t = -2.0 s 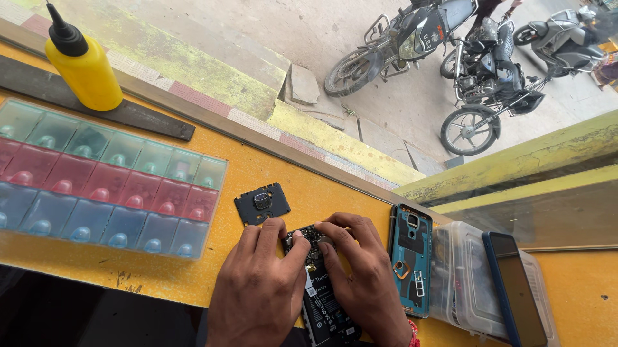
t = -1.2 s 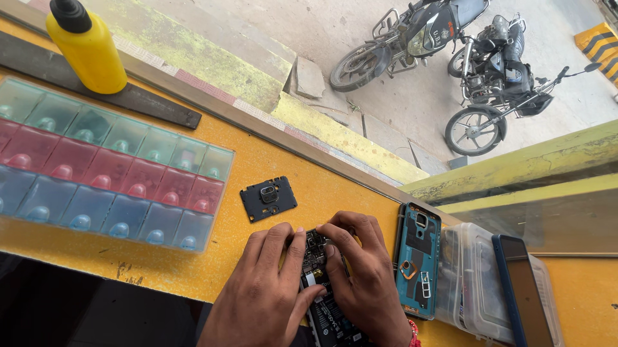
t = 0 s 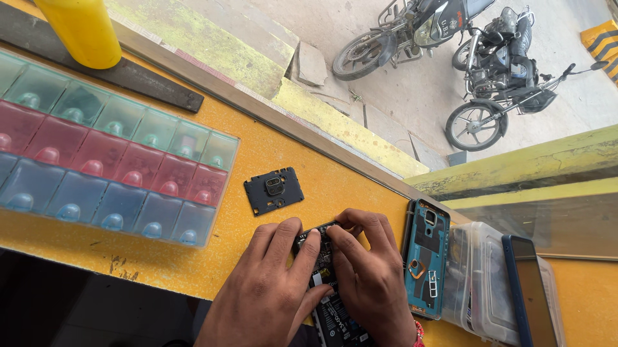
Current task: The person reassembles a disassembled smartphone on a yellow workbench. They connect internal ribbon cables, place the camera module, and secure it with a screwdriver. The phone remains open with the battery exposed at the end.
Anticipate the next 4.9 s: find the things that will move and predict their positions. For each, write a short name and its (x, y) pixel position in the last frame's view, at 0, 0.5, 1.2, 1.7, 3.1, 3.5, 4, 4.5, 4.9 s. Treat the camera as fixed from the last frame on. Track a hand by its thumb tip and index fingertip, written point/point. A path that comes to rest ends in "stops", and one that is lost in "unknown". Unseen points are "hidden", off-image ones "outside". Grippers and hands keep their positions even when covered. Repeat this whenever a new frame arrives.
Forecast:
left hand: (327, 294)/(313, 234) (318, 284)/(302, 233) (309, 258)/(305, 243) (309, 246)/(304, 238) (300, 245)/(296, 236) (301, 250)/(298, 235) (302, 250)/(300, 239) (300, 254)/(297, 241) (307, 266)/(306, 252)
right hand: (337, 246)/(331, 229) (336, 242)/(334, 229) (342, 237)/(342, 225) (345, 233)/(345, 224) (335, 237)/(334, 223) (334, 242)/(327, 226) (333, 250)/(325, 226) (334, 253)/(326, 235) (334, 255)/(326, 236)

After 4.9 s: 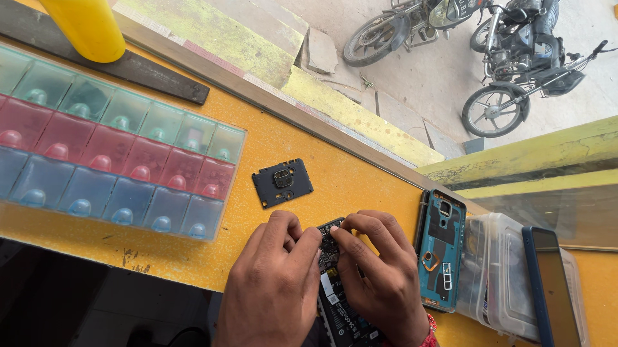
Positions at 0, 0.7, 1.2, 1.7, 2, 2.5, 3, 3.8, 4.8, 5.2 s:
open smartphone body with exposed battery: (342, 284) (342, 289) (340, 278) (342, 274) (341, 267) stops
phone motherboard: (327, 244) (325, 248) (329, 232) (337, 234) (354, 251) (359, 263) (353, 265) (352, 259) (345, 242) (343, 241)
left hand: (317, 260)/(315, 245) (319, 266)/(313, 235) (317, 261)/(306, 219) (319, 267)/(313, 236) (321, 272)/(321, 260) (332, 287)/(338, 278) (330, 291)/(335, 284) (323, 279)/(336, 262) (323, 261)/(323, 240) (323, 259)/(323, 238)
right hand: (344, 248)/(336, 229) (343, 251)/(335, 234) (351, 225)/(356, 200) (357, 236)/(368, 207) (373, 250)/(378, 218) (375, 262)/(394, 253) (369, 278)/(372, 263) (372, 263)/(369, 251) (357, 240)/(353, 239) (357, 241)/(352, 238)

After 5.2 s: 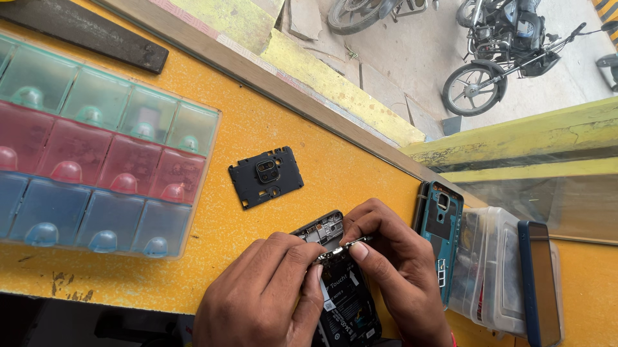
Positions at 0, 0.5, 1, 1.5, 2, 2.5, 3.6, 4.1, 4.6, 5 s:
open smartphone body with exposed battery: (338, 284) (338, 284) (338, 284) (338, 284) (334, 290) (331, 290) (334, 290) (337, 284) (336, 269) (336, 269)
phone motherboard: (340, 250) (334, 253) (335, 252) (330, 248) (324, 242) (319, 243) (320, 242) (321, 227) (319, 210) (320, 209)
left hand: (317, 273)/(317, 249) (316, 272)/(313, 251) (315, 269)/(310, 252) (313, 266)/(314, 241) (309, 271)/(305, 233) (302, 281)/(309, 236) (305, 291)/(309, 251) (303, 273)/(309, 236) (307, 267)/(321, 235) (322, 262)/(324, 239)
right hand: (356, 249)/(349, 244) (355, 252)/(348, 243) (354, 251)/(349, 247) (351, 248)/(342, 236) (340, 234)/(337, 214) (343, 235)/(341, 220) (349, 254)/(348, 243) (348, 251)/(343, 231) (355, 237)/(355, 221) (358, 235)/(359, 224)

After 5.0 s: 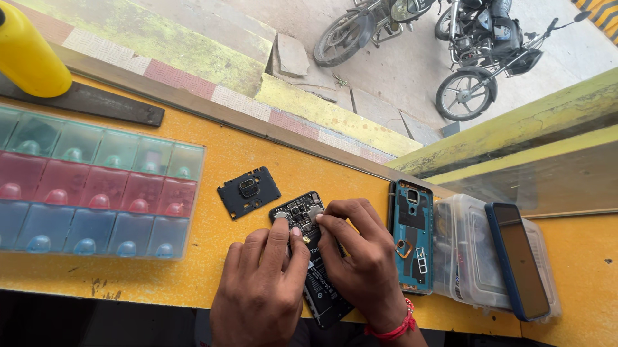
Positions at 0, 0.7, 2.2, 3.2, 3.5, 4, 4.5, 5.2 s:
phone motherboard: (298, 215) (310, 225) stops
black motherboard cover with camera lens: (248, 193) (248, 193) (253, 197) (305, 218) (306, 217) (298, 209) stops
left hand: (295, 251)/(295, 232) (294, 251)/(308, 226) (285, 222)/(251, 197) (309, 232)/(298, 202) (305, 248)/(296, 207) (282, 230)/(273, 199) (276, 228)/(267, 197) (285, 235)/(269, 197)
right hand: (323, 226)/(319, 216) (510, 271)/(511, 262) (335, 246)/(332, 237) (339, 262)/(334, 253) (363, 271)/(357, 261) (307, 254)/(294, 237) (299, 257)/(291, 238) (311, 247)/(302, 232)

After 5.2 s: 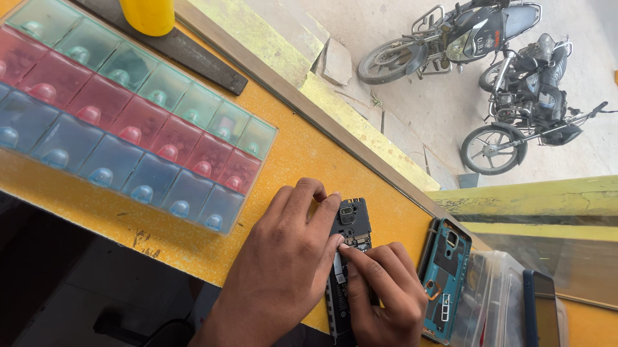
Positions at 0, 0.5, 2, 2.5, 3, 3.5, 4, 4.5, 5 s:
open smartphone body with exposed battery: (350, 272) (350, 273) (344, 274) (344, 282) (343, 281) (342, 285) stops
black motherboard cover with camera lens: (349, 219) (351, 218) (351, 225) (351, 234) (352, 235) (350, 236) (357, 237) stops
left hand: (339, 243)/(334, 199) (340, 245)/(335, 202) (349, 250)/(352, 211) (351, 263)/(359, 221) (343, 263)/(341, 220) (329, 257)/(344, 232) (335, 247)/(347, 216) (326, 265)/(346, 241) (333, 280)/(335, 266)
right hand: (353, 262)/(349, 244) (356, 272)/(351, 253) (368, 248)/(375, 224) (367, 249)/(371, 236) (369, 243)/(370, 223) (367, 242)/(368, 228) (371, 258)/(369, 243) (371, 267)/(368, 247) (368, 265)/(368, 249)

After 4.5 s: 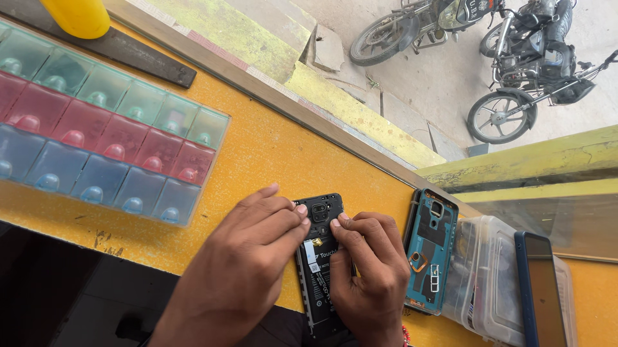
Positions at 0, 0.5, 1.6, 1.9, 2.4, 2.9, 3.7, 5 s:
open smartphone body with exposed battery: (323, 266) (321, 267) (326, 271) (326, 274) (324, 277) (324, 278) (334, 274) (337, 270)
left hand: (288, 245)/(306, 219) (293, 259)/(296, 245) (314, 257)/(312, 249) (317, 257)/(316, 249) (312, 254)/(322, 222) (311, 247)/(322, 210) (312, 251)/(326, 215) (321, 249)/(312, 200)
right hand: (342, 244)/(334, 224) (337, 242)/(334, 225) (345, 239)/(342, 235) (346, 243)/(340, 235) (343, 241)/(333, 220) (340, 244)/(336, 234) (353, 244)/(343, 232) (365, 240)/(370, 215)

